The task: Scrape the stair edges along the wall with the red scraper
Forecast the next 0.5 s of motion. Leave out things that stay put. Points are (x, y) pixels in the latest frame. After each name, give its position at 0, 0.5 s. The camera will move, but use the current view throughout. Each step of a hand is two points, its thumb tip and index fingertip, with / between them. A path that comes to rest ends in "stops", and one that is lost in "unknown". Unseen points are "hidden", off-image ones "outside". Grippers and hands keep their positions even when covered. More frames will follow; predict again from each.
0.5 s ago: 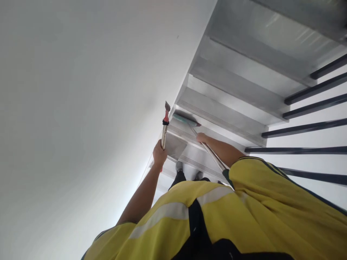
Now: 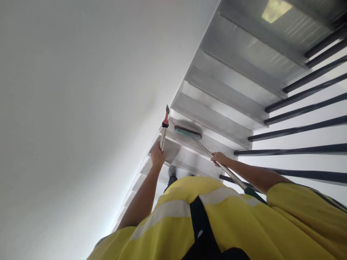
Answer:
green broom with metal pole: (217, 162) (204, 152)
right hand: (210, 160)/(212, 158) (193, 144)/(195, 144)

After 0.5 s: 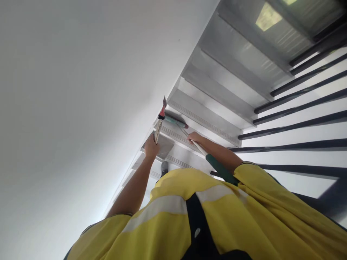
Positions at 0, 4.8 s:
green broom with metal pole: (198, 147) (231, 163)
right hand: (188, 139)/(190, 139) (213, 155)/(214, 157)

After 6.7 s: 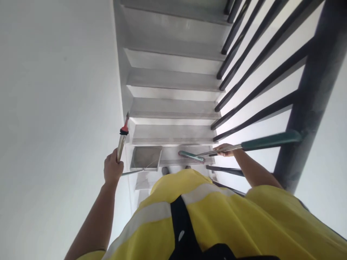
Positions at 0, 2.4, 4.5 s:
red-handled scraper: (123, 139) (176, 133) (156, 132)
green broom with metal pole: (230, 149) (186, 152) hidden
left hand: (121, 161)/(119, 148) (168, 131)/(166, 130) (154, 131)/(152, 127)
right hand: (219, 149)/(218, 149) (176, 137)/(177, 132) (155, 133)/(155, 133)

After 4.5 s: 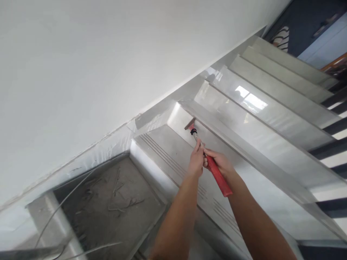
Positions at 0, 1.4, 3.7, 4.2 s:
red-handled scraper: (203, 150) (184, 130) (176, 140) (176, 137)
left hand: (201, 144)/(197, 139) (188, 135)/(182, 129) (179, 133)/(180, 134) (178, 130)/(179, 132)
right hand: (200, 149)/(200, 150) (183, 129)/(185, 132) (178, 148)/(177, 152) (178, 143)/(178, 147)

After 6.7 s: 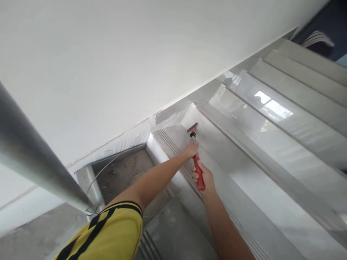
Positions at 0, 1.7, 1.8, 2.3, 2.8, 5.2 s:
red-handled scraper: (196, 155) (222, 178) (212, 164) (231, 199) (226, 181) (195, 137)
left hand: (196, 142)/(194, 141) (219, 165)/(214, 161) (211, 155)/(207, 152) (232, 184)/(226, 179) (223, 165)/(232, 172) (191, 122)/(197, 130)
right hand: (196, 158)/(194, 162) (228, 188)/(226, 196) (220, 176)/(216, 179) (239, 218)/(229, 215) (233, 208)/(233, 193) (197, 149)/(196, 142)

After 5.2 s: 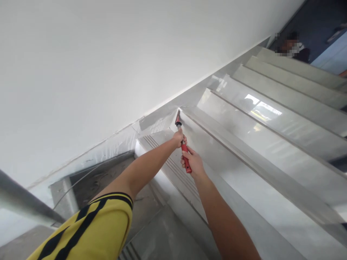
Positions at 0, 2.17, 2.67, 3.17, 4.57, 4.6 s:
red-handled scraper: (182, 140) (179, 145) (179, 143) (176, 144) (172, 139) (170, 141)
right hand: (182, 152)/(183, 146) (177, 157)/(178, 152) (179, 157)/(182, 152) (173, 156)/(175, 152) (170, 158)/(173, 149) (169, 159)/(173, 149)

